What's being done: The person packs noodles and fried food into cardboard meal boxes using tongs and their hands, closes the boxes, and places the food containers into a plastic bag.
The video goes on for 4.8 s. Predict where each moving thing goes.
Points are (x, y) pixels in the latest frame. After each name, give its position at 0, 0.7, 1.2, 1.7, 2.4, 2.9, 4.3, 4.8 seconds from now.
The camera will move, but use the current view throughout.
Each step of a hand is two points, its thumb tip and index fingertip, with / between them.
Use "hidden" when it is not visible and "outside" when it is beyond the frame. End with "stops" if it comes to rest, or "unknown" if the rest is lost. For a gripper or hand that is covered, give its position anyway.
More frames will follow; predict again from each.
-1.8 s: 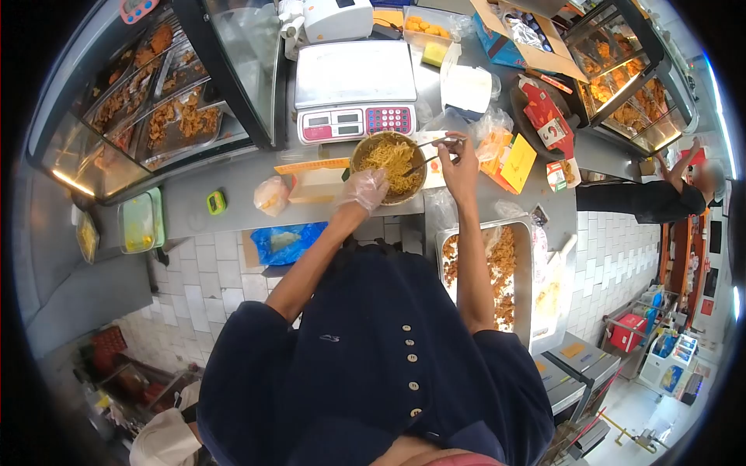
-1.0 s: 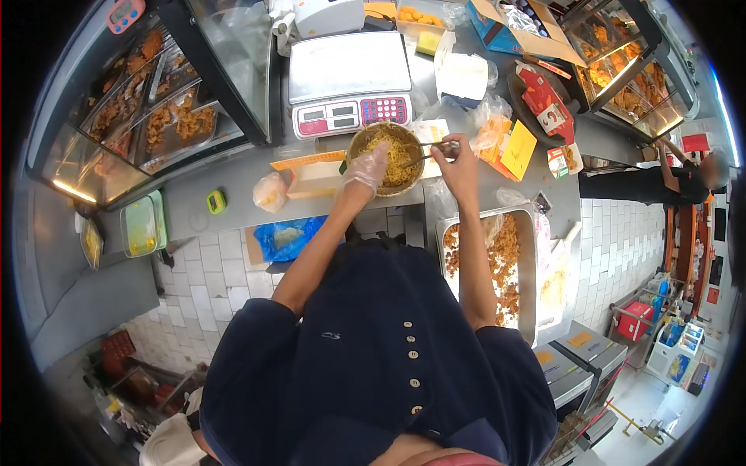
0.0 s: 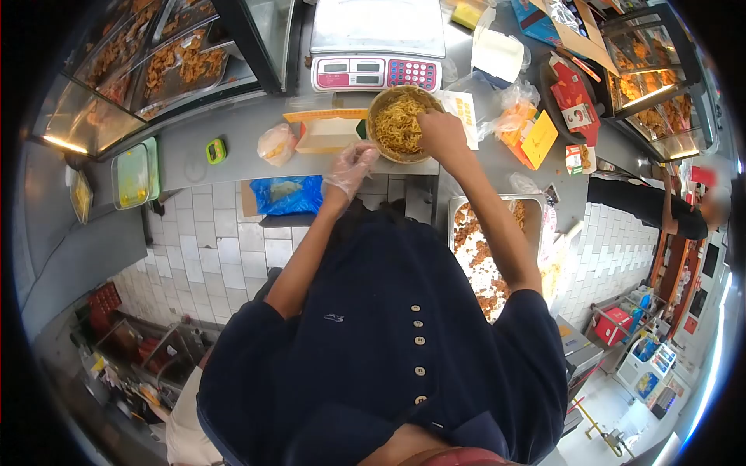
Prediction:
metal tongs: (422, 118) (442, 130) (462, 125) (484, 103) (539, 75) (381, 119) (327, 122) (348, 131)
clump of yellow noodles: hidden (404, 116) (419, 108) (445, 72) (495, 13) (348, 95) (327, 136) (327, 136)
left hand: (374, 152)/(376, 150) (314, 146)/(310, 112) (326, 150)/(310, 110) (328, 154)/(307, 114) (328, 156)/(305, 114) (326, 158)/(304, 115) (324, 153)/(299, 114) (320, 154)/(299, 112)
right hand: (426, 130)/(426, 128) (449, 139)/(450, 130) (468, 139)/(470, 130) (485, 129)/(491, 115) (531, 104)/(540, 85) (392, 138)/(394, 119) (339, 119)/(334, 112) (371, 137)/(364, 121)

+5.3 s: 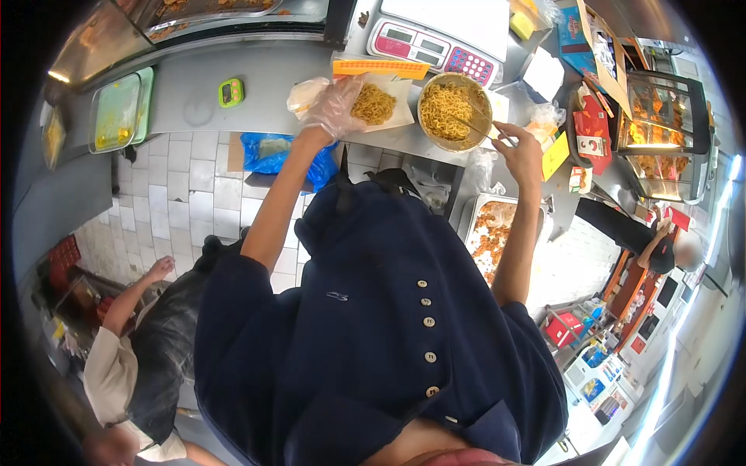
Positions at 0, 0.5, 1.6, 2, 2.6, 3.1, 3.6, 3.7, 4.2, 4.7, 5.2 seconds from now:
metal tongs: (480, 123) (469, 116) (528, 131) (589, 133) (554, 130) (625, 137) (609, 122) (522, 96) (400, 107) (401, 100) (401, 93)
clump of yellow noodles: hidden hidden (495, 103) (570, 90) (532, 94) (608, 90) (593, 68) (480, 59) (375, 103) (374, 101) (381, 104)
right hand: (493, 143)/(494, 122) (470, 125)/(467, 123) (531, 155)/(525, 154) (587, 161)/(582, 151) (553, 154)/(546, 149) (612, 162)/(607, 142) (593, 151)/(582, 129) (518, 132)/(508, 120) (406, 113)/(410, 112) (398, 92)/(399, 93) (414, 100)/(406, 93)

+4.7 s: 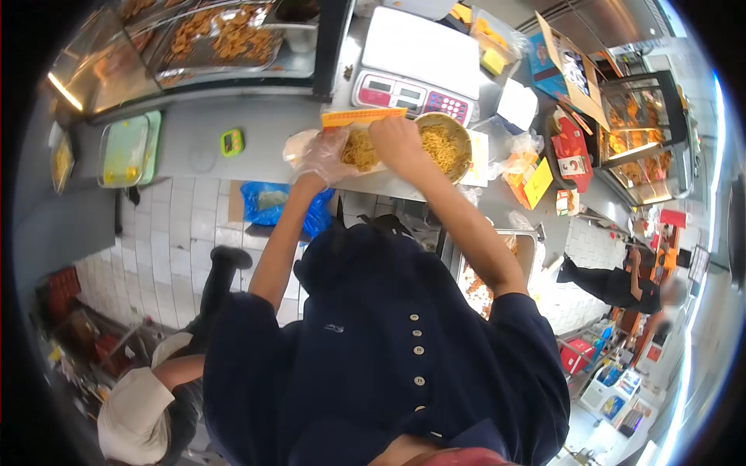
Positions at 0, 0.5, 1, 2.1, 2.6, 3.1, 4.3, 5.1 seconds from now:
metal tongs: (383, 146) (383, 139) (401, 148) (396, 147) (377, 132) (374, 134) (487, 139) (450, 149)
right hand: (380, 138)/(380, 139) (394, 144)/(387, 139) (425, 140)/(418, 131) (417, 137)/(417, 133) (392, 126)/(394, 128) (385, 124)/(389, 122) (507, 146)/(515, 146) (455, 159)/(458, 159)

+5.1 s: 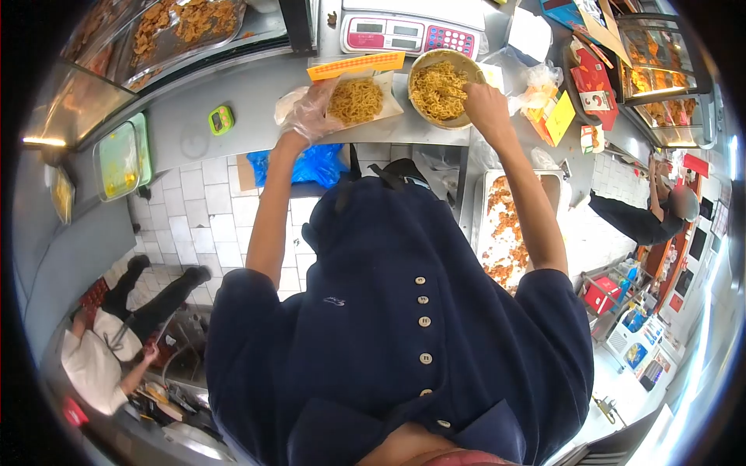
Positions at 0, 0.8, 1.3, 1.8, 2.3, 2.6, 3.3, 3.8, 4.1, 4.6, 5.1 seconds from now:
metal tongs: (459, 86) (509, 105) (593, 82) (589, 63) (402, 97) (364, 85) (367, 90) (380, 93) (387, 99) (477, 108) (470, 104)
orange cardboard meal box: (358, 93) (359, 93) (366, 92) (373, 92) (372, 89) (366, 92) stops
clump of yellow noodles: hidden (476, 78) (563, 39) (545, 11) (366, 100) (363, 100) stops
right hand: (466, 97)/(469, 97) (515, 120)/(505, 121) (591, 111)/(574, 102) (585, 106)/(561, 92) (419, 99)/(416, 95) (376, 86)/(378, 85) (390, 61)/(390, 60) (400, 82)/(406, 86) (403, 95)/(402, 87) (483, 114)/(484, 101) (490, 120)/(488, 113)

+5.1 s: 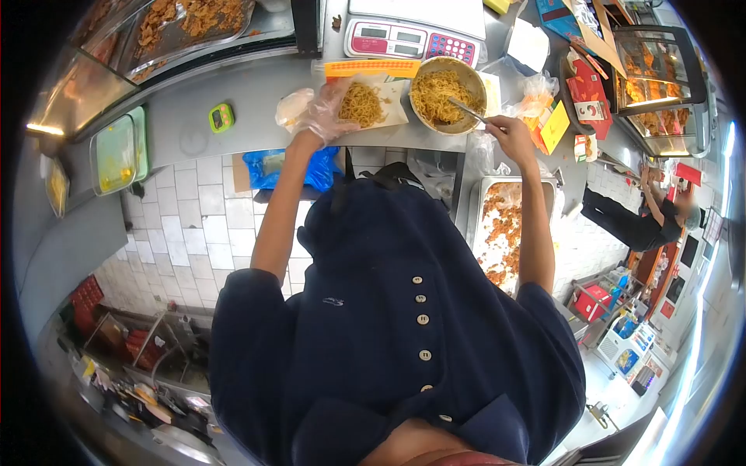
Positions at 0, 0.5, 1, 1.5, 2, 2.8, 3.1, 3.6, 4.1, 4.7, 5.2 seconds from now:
metal tongs: (470, 112) (549, 103) (617, 93) (403, 99) (372, 97) (379, 115) (391, 100) (386, 92) (470, 98) (476, 106) (476, 106)
clump of yellow noodles: (443, 98) (517, 76) (587, 47) (355, 105) (354, 105) (352, 104) (352, 104) (352, 104) (352, 104) hidden hidden
left hand: (356, 128)/(349, 74) (358, 126)/(349, 74) (354, 126)/(351, 76) (342, 129)/(340, 71) (342, 133)/(339, 70) (344, 134)/(345, 71) (344, 130)/(345, 71) (346, 129)/(344, 74) (330, 114)/(327, 91) (328, 110)/(324, 98) (338, 121)/(347, 106)
right hand: (488, 127)/(487, 121) (556, 133)/(554, 124) (605, 130)/(603, 112) (429, 114)/(427, 104) (387, 100)/(380, 89) (389, 125)/(382, 112) (403, 110)/(404, 97) (405, 98)/(400, 88) (482, 111)/(488, 101) (389, 112)/(396, 108) (401, 129)/(401, 127)

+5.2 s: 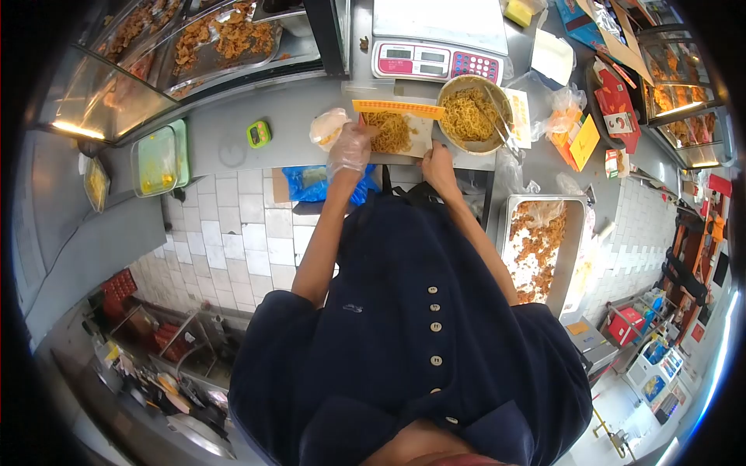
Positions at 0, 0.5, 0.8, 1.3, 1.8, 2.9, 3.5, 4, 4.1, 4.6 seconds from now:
orange cardboard meal box: (394, 128) (394, 125) (392, 127) (428, 70) outside stops
left hand: (367, 141)/(375, 126) (358, 120)/(355, 107) (356, 130)/(354, 130) (383, 73)/(374, 72) (367, 74)/(357, 69) (252, 116)/(243, 115) (137, 32)/(132, 35) (149, 36)/(142, 34) (165, 27)/(157, 23) (153, 18)/(145, 26)
right hand: (430, 148)/(429, 145) (430, 149)/(427, 145) (430, 138)/(431, 141) (479, 94)/(475, 93) (487, 10)/(486, 15) (494, 77)/(505, 68) (494, 79)/(506, 71) (494, 76)/(506, 71) (496, 76)/(506, 71) (543, 97)/(545, 93)

